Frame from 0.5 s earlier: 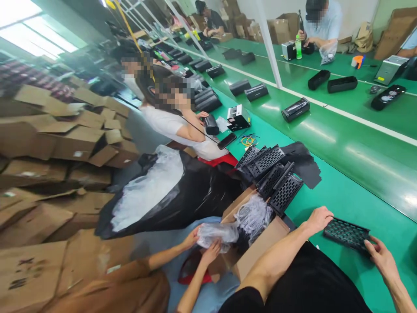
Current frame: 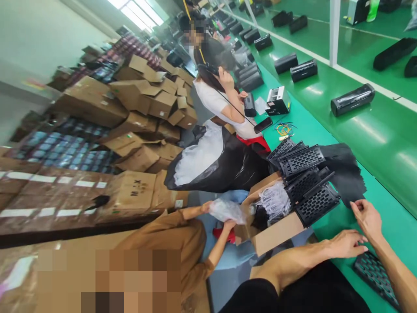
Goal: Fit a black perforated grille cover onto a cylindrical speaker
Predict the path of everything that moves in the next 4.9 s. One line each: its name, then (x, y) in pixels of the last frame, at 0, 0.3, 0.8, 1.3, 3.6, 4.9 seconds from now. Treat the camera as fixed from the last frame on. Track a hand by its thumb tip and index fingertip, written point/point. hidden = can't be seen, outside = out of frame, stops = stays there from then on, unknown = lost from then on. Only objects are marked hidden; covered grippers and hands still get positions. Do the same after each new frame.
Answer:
black mesh fabric sheet: (349, 181) (347, 180) (349, 181) (356, 217) outside (384, 276)
left hand: (367, 252)/(366, 243) (362, 239)/(365, 237) (352, 201)/(353, 202) (355, 204)/(354, 201) (380, 283)/(382, 282) (365, 247)/(362, 243)
right hand: (351, 202)/(353, 207) (353, 198)/(353, 202) (356, 198)/(357, 203) (363, 222)/(362, 230) outside (404, 282)/(407, 279)

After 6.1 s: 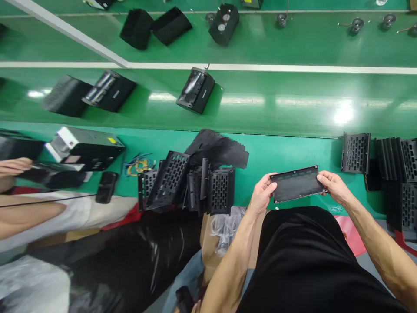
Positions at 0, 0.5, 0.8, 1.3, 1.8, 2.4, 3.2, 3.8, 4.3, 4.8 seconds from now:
black perforated grille cover: (297, 184) (297, 186) (297, 186) (297, 186) (297, 187) (295, 186) (294, 184) (292, 185) (289, 185) (285, 184)
black mesh fabric sheet: (297, 185) (297, 187) (296, 187) (297, 187) (297, 188) (295, 187) (294, 185) (292, 186) (289, 185) (285, 185)
left hand: (277, 183)/(277, 175) (277, 183)/(277, 175) (276, 183)/(277, 175) (276, 183)/(278, 174) (277, 183)/(278, 173) (274, 182)/(275, 171) (273, 182)/(275, 170) (272, 182)/(275, 171) (268, 181)/(272, 171) (265, 181)/(269, 171)
right hand: (316, 175)/(319, 182) (318, 180)/(317, 184) (317, 180)/(317, 184) (317, 180)/(316, 185) (319, 180)/(317, 183) (315, 183)/(314, 181) (314, 180)/(313, 182) (313, 178)/(316, 185) (309, 177)/(312, 185) (307, 175)/(309, 184)

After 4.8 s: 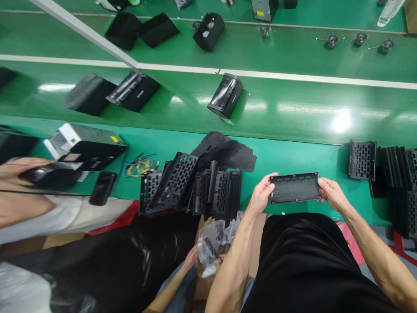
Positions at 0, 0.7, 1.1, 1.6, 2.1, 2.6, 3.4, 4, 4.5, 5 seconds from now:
black perforated grille cover: (295, 188) (285, 199) (275, 195) (264, 191) (250, 186) (290, 177) (297, 180) (298, 165) (302, 178) (309, 179)
black mesh fabric sheet: (295, 189) (285, 199) (275, 195) (264, 191) (250, 186) (291, 177) hidden hidden hidden hidden
black cylindrical speaker: (225, 95) (225, 95) (225, 95) (266, 123) (329, 167) (327, 173) (307, 175) (306, 158) (307, 168) (316, 168)
right hand: (317, 179)/(317, 188) (298, 175)/(303, 185) unknown

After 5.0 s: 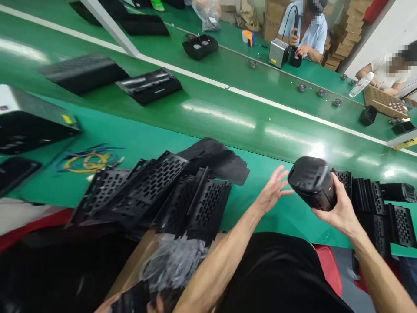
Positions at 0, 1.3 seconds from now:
black perforated grille cover: (306, 193) (294, 208)
black cylindrical speaker: (313, 183) (294, 209)
left hand: (287, 187)/(291, 168) (283, 188)/(283, 190)
right hand: (312, 204)/(324, 172) (311, 208)/(309, 210)

